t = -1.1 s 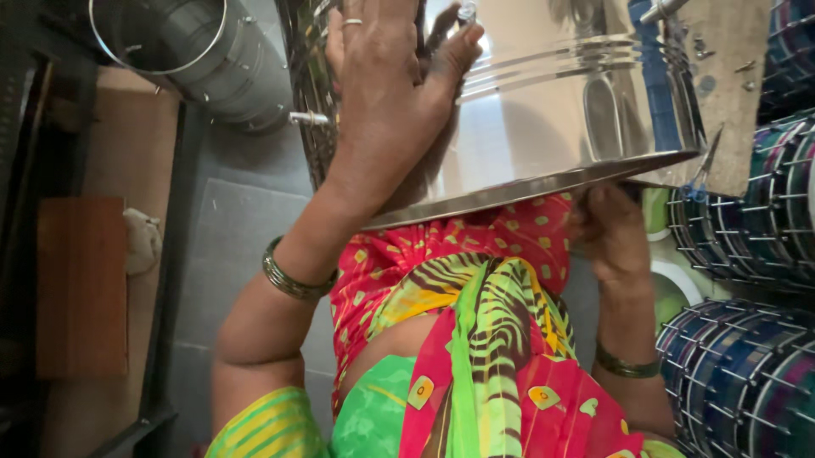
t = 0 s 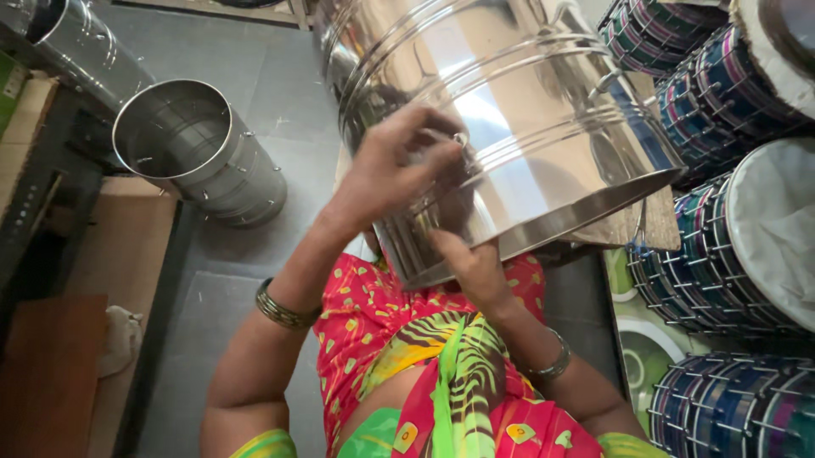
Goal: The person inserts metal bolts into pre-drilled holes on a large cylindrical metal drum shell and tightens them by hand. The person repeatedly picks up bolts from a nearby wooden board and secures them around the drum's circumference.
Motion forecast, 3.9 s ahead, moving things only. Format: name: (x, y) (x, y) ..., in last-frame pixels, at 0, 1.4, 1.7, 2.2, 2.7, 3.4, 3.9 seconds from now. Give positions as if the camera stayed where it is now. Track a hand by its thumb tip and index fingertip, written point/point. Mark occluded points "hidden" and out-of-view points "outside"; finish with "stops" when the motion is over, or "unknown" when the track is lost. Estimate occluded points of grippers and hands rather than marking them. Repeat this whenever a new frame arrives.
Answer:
large shiny steel drum shell: (497, 121) (448, 130) (433, 140) (418, 131) (419, 121) (432, 130) (427, 129)
left hand: (453, 149)/(452, 127) (230, 142)/(251, 163) (221, 188)/(245, 217) (244, 226)/(261, 249) (340, 255)/(360, 254) (249, 77)/(228, 27) (296, 116)/(292, 89)
right hand: (436, 237)/(449, 194) (597, 244)/(595, 223) (640, 165)/(619, 190) (611, 45)/(606, 78) (577, 36)/(596, 3) (478, 254)/(510, 199) (521, 176)/(544, 129)

